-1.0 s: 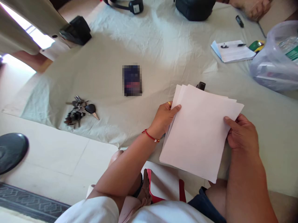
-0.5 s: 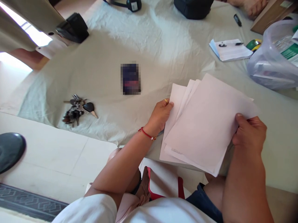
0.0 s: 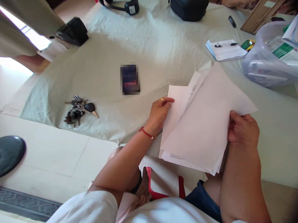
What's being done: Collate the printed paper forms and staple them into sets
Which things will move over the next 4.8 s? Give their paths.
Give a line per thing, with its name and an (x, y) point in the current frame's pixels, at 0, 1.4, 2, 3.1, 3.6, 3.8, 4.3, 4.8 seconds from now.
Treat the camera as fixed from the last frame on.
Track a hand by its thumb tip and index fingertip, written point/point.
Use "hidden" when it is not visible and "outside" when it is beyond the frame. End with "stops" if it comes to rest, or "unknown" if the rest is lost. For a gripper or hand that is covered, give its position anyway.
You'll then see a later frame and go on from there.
left hand: (171, 104)/(174, 102) (174, 101)/(172, 103) (172, 105)/(175, 105) (172, 105)/(177, 107) (176, 112)/(180, 106) (175, 108)/(179, 105) (175, 111)/(179, 108) (177, 108)/(180, 107)
right hand: (228, 111)/(234, 106) (231, 112)/(233, 109) (230, 112)/(234, 108) (225, 112)/(229, 108) (225, 112)/(230, 107) (228, 113)/(234, 111) (228, 112)/(234, 113) (225, 113)/(230, 106)

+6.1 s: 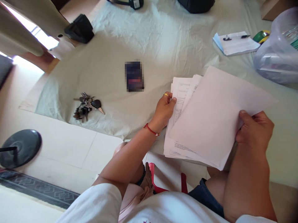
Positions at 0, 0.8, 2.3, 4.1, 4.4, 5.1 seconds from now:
stack of printed paper forms: (210, 118) (198, 120) stops
left hand: (177, 97)/(174, 99) (175, 99)/(172, 88) (172, 104)/(179, 106) stops

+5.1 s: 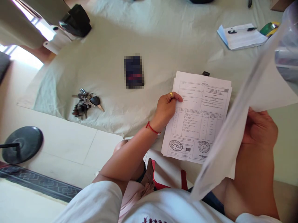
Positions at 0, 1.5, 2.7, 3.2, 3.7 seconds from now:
stack of printed paper forms: (199, 118) (208, 115) (204, 118) stops
right hand: (242, 109)/(250, 105) (236, 110)/(240, 106) unknown

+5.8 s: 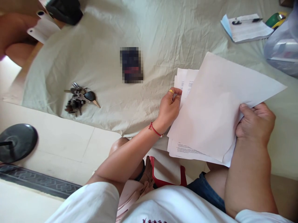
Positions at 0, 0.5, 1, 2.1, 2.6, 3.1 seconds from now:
stack of printed paper forms: (210, 110) (212, 108) (212, 109) (211, 113) (205, 115) (207, 114)
left hand: (178, 94)/(181, 95) (182, 88)/(183, 96) (185, 92)/(183, 96) (183, 90)/(179, 96) (179, 93)/(178, 96) (179, 92)/(178, 96)
right hand: (238, 106)/(244, 98) (240, 106)/(246, 98) (241, 106)/(247, 97) (255, 108)/(261, 103) (259, 102)/(263, 104) (254, 107)/(262, 103)

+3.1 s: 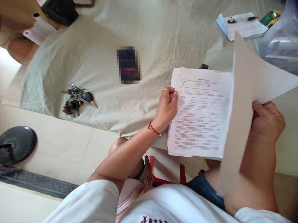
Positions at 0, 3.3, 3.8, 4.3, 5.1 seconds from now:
stack of printed paper forms: (204, 113) (204, 117) (202, 117) (202, 112) (277, 41)
left hand: (175, 91)/(175, 95) (184, 97)/(181, 99) (184, 98)/(182, 99) (188, 92)/(185, 88) (199, 98)/(193, 88)

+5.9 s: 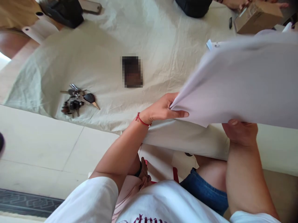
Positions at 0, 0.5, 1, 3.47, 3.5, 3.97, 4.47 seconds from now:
stack of printed paper forms: (240, 84) (225, 64) (206, 59) (212, 71) (210, 78) (195, 115) (198, 121)
left hand: (190, 117)/(186, 104) (189, 102)/(178, 97) (183, 86)/(175, 85) (187, 81)/(180, 83) (186, 79)/(179, 82) (182, 87)/(177, 92) (182, 93)/(180, 98)

